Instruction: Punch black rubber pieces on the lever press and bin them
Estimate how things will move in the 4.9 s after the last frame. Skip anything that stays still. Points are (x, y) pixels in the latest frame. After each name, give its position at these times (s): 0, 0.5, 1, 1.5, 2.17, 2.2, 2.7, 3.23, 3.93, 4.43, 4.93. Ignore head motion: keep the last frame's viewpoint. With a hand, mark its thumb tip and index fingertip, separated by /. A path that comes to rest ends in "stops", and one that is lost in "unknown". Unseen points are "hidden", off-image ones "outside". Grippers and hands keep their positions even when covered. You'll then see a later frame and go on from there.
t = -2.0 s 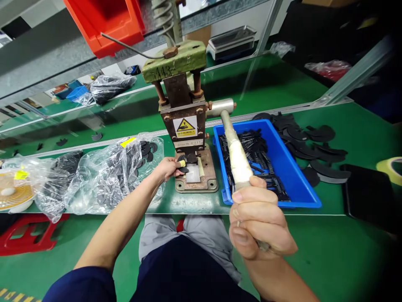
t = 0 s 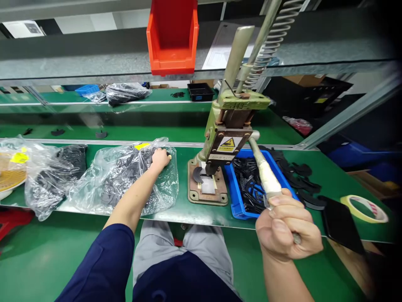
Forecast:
tape-wrapped press lever: (269, 179) (268, 178) (267, 177) (268, 177) (265, 177) (266, 177) (268, 176) (270, 179) (269, 178) (283, 172) (343, 129)
black crescent piece: (197, 174) (197, 174) (197, 174) (197, 174) (197, 174) (197, 174) (197, 174) (197, 174) (198, 178) (200, 181) (190, 187)
black crescent piece: hidden (177, 163) (177, 164) (172, 171) (189, 167) (190, 167) (202, 168) hidden hidden hidden hidden
left hand: (169, 156)/(166, 154) (176, 169)/(178, 166) (174, 167)/(176, 165) (167, 175)/(172, 169) (198, 176)/(192, 167) (199, 176)/(192, 168) (208, 175)/(200, 169) unknown
right hand: (273, 217)/(277, 228) (274, 217)/(277, 229) (270, 217)/(276, 228) (271, 218)/(277, 229) (270, 216)/(275, 224) (270, 217)/(275, 224) (270, 219)/(278, 229) (274, 223)/(280, 230) (275, 221)/(281, 231) (303, 216)/(317, 220) (243, 177)/(244, 167)

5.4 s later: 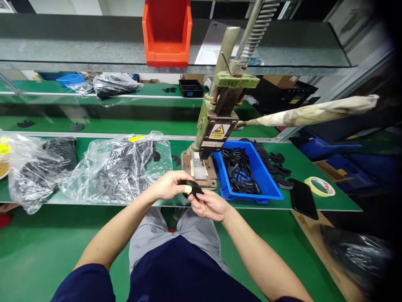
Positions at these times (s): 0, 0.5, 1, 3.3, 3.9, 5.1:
black crescent piece: (192, 187) (199, 189) (191, 187) (115, 124) stops
left hand: (192, 189)/(195, 187) (196, 195)/(194, 191) (179, 188)/(186, 188) (162, 149)/(163, 146) (205, 195)/(199, 196) (198, 202)/(197, 200)
right hand: (196, 194)/(190, 199) (199, 198)/(193, 204) (200, 192)/(197, 183) unknown

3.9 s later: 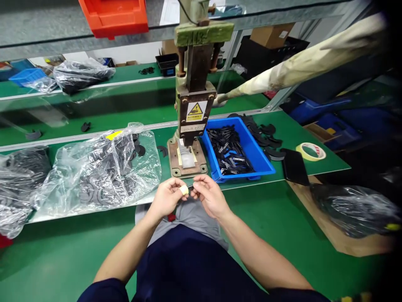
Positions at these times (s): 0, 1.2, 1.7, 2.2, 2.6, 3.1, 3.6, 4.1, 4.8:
tape-wrapped press lever: (301, 67) (301, 67) (301, 67) (301, 67) (296, 78) (234, 139) stops
black crescent piece: (163, 151) (163, 151) (163, 151) (163, 151) (163, 151) (163, 151) (163, 151) (163, 151) (160, 160)
narrow black strip: (190, 190) (188, 191) (172, 175) (183, 151) (186, 151) (185, 152) hidden hidden hidden
left hand: (191, 188)/(186, 188) (186, 194)/(186, 192) (177, 174)/(178, 174) (177, 153)/(182, 154) (175, 156)/(184, 152) (175, 157)/(185, 153) (141, 150)/(140, 147) (159, 151)/(167, 147) (155, 157)/(159, 156)
right hand: (193, 183)/(193, 183) (191, 195)/(190, 192) (193, 184)/(191, 180) (217, 175)/(215, 174) (391, 79)/(338, 54) (248, 173)/(239, 175) stops

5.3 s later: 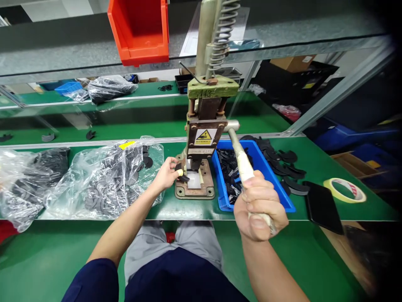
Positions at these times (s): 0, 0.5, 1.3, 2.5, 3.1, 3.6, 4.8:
left hand: (184, 172)/(179, 163) (190, 170)/(184, 165) (185, 173)/(182, 168) (187, 172)/(183, 168) (186, 172)/(184, 167) (188, 165)/(183, 166) unknown

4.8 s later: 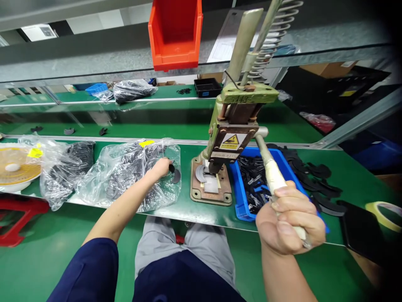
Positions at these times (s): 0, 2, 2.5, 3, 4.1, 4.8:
tape-wrapped press lever: (274, 178) (279, 176) (280, 174) (293, 176) (376, 123) (376, 123)
black crescent piece: (200, 174) (200, 174) (202, 177) (201, 177) (208, 212) (203, 218)
right hand: (278, 219)/(282, 224) (278, 219)/(280, 222) (276, 219)/(282, 224) (309, 234)/(304, 215) (206, 217)/(199, 221) (207, 218)/(200, 211)

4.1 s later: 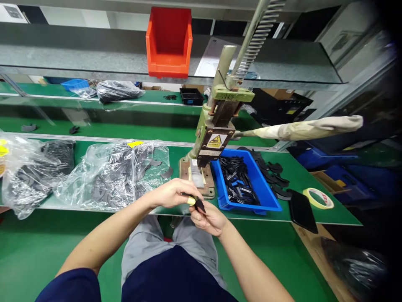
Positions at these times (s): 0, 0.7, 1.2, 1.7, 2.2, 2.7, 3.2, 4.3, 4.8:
black crescent piece: (197, 203) (198, 207) (197, 215) (196, 217) (199, 216) (197, 212) (184, 186) (124, 131) (115, 129)
left hand: (198, 203)/(204, 204) (185, 202)/(192, 205) (187, 211)/(192, 212) (185, 214)/(190, 215) (183, 210)/(192, 210) (186, 220)/(191, 206) (182, 195)/(181, 190) (126, 134)/(124, 134) unknown
right hand: (197, 206)/(190, 212) (198, 206)/(192, 202) (195, 210)/(188, 208) (194, 215)/(187, 214) (196, 213)/(188, 211) (194, 211)/(188, 212) (189, 193)/(186, 191) (209, 181)/(210, 179) unknown

